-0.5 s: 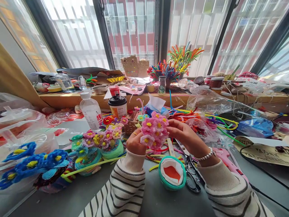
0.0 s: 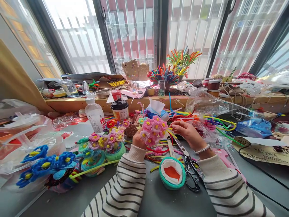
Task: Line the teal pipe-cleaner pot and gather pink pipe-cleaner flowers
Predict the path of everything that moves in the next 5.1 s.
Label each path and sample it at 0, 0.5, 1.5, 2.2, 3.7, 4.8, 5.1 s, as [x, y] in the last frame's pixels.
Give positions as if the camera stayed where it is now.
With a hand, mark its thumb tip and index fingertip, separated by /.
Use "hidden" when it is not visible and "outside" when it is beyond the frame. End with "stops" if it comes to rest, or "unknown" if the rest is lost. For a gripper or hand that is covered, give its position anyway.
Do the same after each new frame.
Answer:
bunch of pink pipe-cleaner flowers: [154, 131] [156, 131] [148, 128] [158, 130] [187, 152] [187, 145] [176, 138]
left hand: [152, 134]/[151, 133] [154, 137]/[155, 136] [155, 134]/[154, 134] [161, 141]/[161, 145] [155, 136]/[157, 132] [163, 143]/[165, 140] [171, 157]/[169, 158]
right hand: [173, 125]/[171, 124] [162, 134]/[162, 117] [155, 142]/[154, 150] [160, 139]/[156, 139] [181, 156]/[180, 160] [181, 152]/[177, 152] [174, 145]/[172, 148]

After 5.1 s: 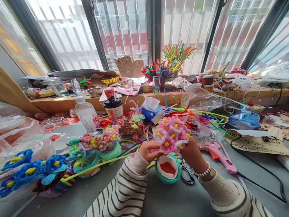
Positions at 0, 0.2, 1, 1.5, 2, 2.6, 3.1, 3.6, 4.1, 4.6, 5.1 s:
bunch of pink pipe-cleaner flowers: [172, 135] [165, 128] [164, 125] [165, 125] [165, 124] [164, 125] [163, 125] [166, 124] [166, 124] [161, 127] [155, 127]
left hand: [167, 154]/[166, 155] [164, 149]/[167, 152] [158, 143]/[157, 143] [158, 142]/[156, 143] [156, 139]/[155, 140] [161, 143]/[159, 146] [159, 144]/[157, 147] [160, 143]/[158, 144] [160, 145]/[159, 147] [160, 140]/[158, 139] [160, 142]/[160, 141]
right hand: [170, 142]/[168, 145] [163, 138]/[162, 140] [159, 131]/[158, 131] [159, 131]/[158, 131] [160, 130]/[159, 131] [160, 131]/[158, 132] [159, 132]/[157, 132] [160, 130]/[159, 130] [160, 129]/[160, 129] [157, 135]/[156, 129] [158, 135]/[155, 138]

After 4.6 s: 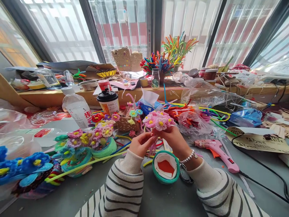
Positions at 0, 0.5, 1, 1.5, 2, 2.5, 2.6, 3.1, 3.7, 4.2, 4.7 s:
bunch of pink pipe-cleaner flowers: [158, 123] [152, 123] [156, 124] [154, 125] [156, 122] [156, 122] [157, 123] [156, 124] [159, 123] stops
left hand: [158, 137]/[155, 136] [157, 139]/[157, 139] [159, 139]/[158, 139] [158, 140]/[158, 139] [152, 138]/[152, 138] [149, 137]/[151, 136] [149, 137]/[151, 137] [151, 138]/[149, 138] [153, 137]/[148, 146] [158, 140]/[154, 147] [155, 136]/[154, 137]
right hand: [154, 132]/[153, 126] [155, 132]/[152, 135] [153, 134]/[151, 135] [154, 133]/[151, 137] [153, 132]/[151, 135] [154, 132]/[150, 134] [154, 132]/[150, 132] [153, 133]/[148, 131] [154, 132]/[152, 130] stops

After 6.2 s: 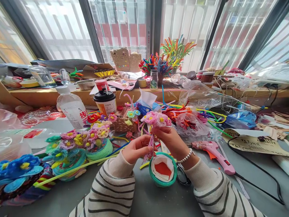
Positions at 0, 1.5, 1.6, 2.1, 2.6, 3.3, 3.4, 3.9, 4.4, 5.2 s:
bunch of pink pipe-cleaner flowers: [156, 122] [160, 131] [159, 130] [160, 126] [159, 126] [156, 129] [155, 130] [155, 131] [147, 126] [165, 143]
left hand: [155, 150]/[155, 142] [156, 148]/[153, 157] [155, 148]/[154, 156] [152, 147]/[152, 138] [157, 148]/[162, 143] [155, 140]/[152, 138] [155, 142]/[153, 141] [154, 145]/[150, 146] [148, 138]/[144, 140] [157, 155]/[156, 158]
right hand: [154, 132]/[151, 133] [154, 139]/[150, 137] [153, 139]/[151, 134] [154, 133]/[154, 127] unknown

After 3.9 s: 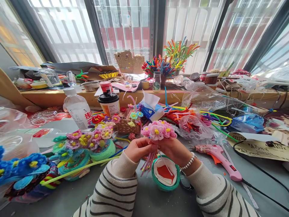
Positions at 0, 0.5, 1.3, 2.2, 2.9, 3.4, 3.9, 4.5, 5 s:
bunch of pink pipe-cleaner flowers: [158, 133] [150, 128] [168, 145] [154, 128] [159, 133] [158, 131] [158, 130] [163, 126] [163, 125]
left hand: [157, 147]/[153, 148] [151, 139]/[147, 141] [160, 157]/[158, 160] [154, 139]/[154, 139] [158, 144]/[158, 145] [154, 139]/[151, 136] [152, 138]/[149, 138] [158, 143]/[153, 134] [156, 141]/[154, 136]
right hand: [153, 140]/[150, 137] [154, 142]/[149, 134] [164, 147]/[167, 147] [161, 139]/[157, 136] [154, 143]/[150, 132] [154, 137]/[152, 128] unknown

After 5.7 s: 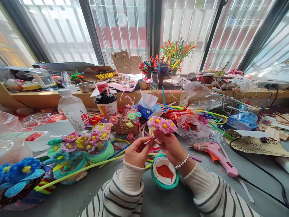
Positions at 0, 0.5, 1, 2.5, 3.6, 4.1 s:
bunch of pink pipe-cleaner flowers: [162, 127] [162, 127] [161, 129] [148, 124] [148, 127] [143, 122]
left hand: [155, 142]/[152, 138] [151, 140]/[152, 137] [152, 141]/[151, 141] [151, 138]/[148, 139] [150, 144]/[152, 139] [145, 135]/[141, 132]
right hand: [155, 132]/[156, 130] [155, 134]/[156, 132] [154, 136]/[154, 132] [151, 136]/[150, 137] [154, 140]/[155, 146] [151, 134]/[147, 136]

